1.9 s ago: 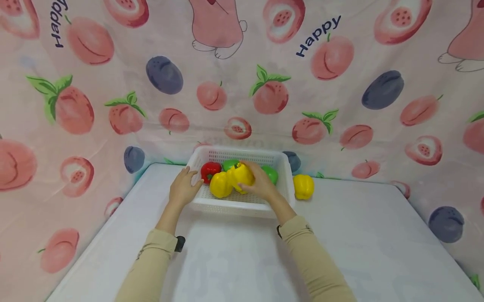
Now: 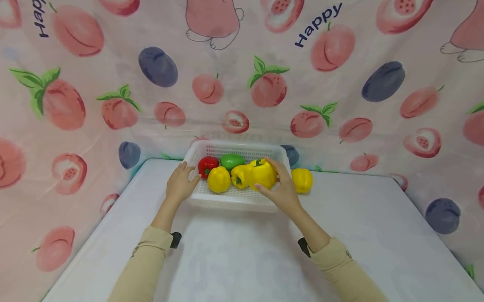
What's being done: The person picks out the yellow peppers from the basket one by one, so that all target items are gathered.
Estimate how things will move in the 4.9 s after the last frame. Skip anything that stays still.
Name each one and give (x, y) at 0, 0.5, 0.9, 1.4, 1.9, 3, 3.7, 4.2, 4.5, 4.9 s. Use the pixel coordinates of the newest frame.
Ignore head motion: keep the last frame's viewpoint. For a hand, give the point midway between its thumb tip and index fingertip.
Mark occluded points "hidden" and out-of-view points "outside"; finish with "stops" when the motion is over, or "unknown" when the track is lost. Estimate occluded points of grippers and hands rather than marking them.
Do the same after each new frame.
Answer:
yellow bell pepper: (262, 174) (270, 179) (279, 179) (294, 178) (303, 177) (315, 180) (316, 175) (320, 173) (321, 171) (324, 171)
right hand: (261, 171) (271, 175) (280, 175) (295, 174) (304, 174) (315, 176) (317, 170) (321, 168) (323, 167) (327, 167)

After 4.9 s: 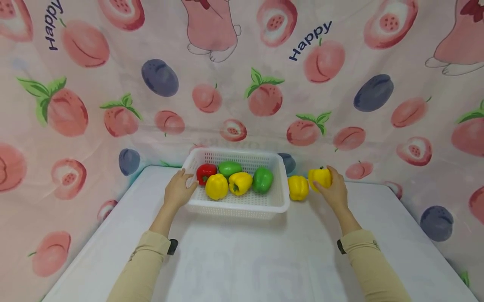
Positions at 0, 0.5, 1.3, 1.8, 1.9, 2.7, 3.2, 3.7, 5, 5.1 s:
yellow bell pepper: (320, 179) (321, 185) (319, 190) stops
right hand: (323, 174) (324, 179) (321, 184) stops

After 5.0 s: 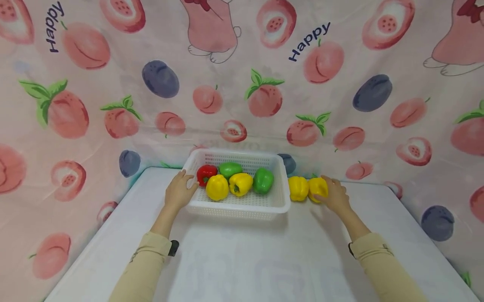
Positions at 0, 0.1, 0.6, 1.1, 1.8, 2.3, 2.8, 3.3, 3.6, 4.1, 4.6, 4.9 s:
right hand: (319, 185) (319, 184) (311, 182) (299, 179) (283, 175) (274, 175) (267, 174) (261, 173) (257, 172) (253, 175) (244, 172) (241, 172)

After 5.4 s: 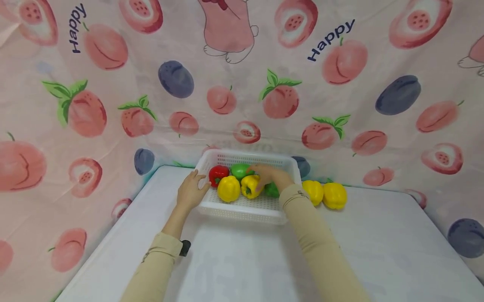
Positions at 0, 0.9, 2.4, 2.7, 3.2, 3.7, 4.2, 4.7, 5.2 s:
yellow bell pepper: (252, 186) (251, 187) (251, 184) (252, 184) (250, 180) (247, 174) stops
right hand: (252, 182) (252, 186) (252, 184) (252, 183) (251, 179) (250, 175) (246, 171) stops

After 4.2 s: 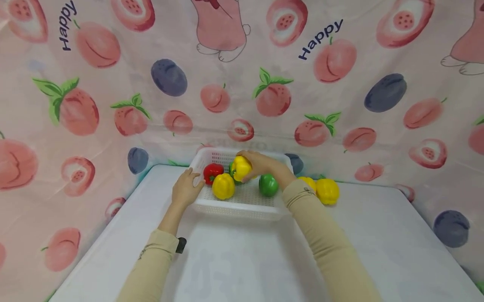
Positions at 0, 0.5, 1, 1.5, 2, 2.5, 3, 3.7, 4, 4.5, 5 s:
yellow bell pepper: (241, 169) (243, 169) (243, 168) (247, 167) (255, 168) (265, 174) (276, 182) (293, 187) (299, 188) (309, 191) (313, 196)
right hand: (240, 169) (242, 169) (242, 168) (244, 165) (253, 166) (263, 172) (274, 181) (289, 182) (296, 184) (306, 186) (313, 189)

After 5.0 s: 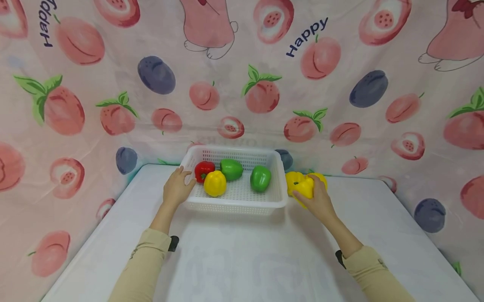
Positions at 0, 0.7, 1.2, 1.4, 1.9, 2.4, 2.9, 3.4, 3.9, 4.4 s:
yellow bell pepper: (303, 190) (304, 195) (301, 199) (301, 200) (300, 203) stops
right hand: (303, 183) (305, 187) (303, 190) (302, 190) (300, 193) (299, 191) (300, 192) (299, 192) (300, 191) (303, 189)

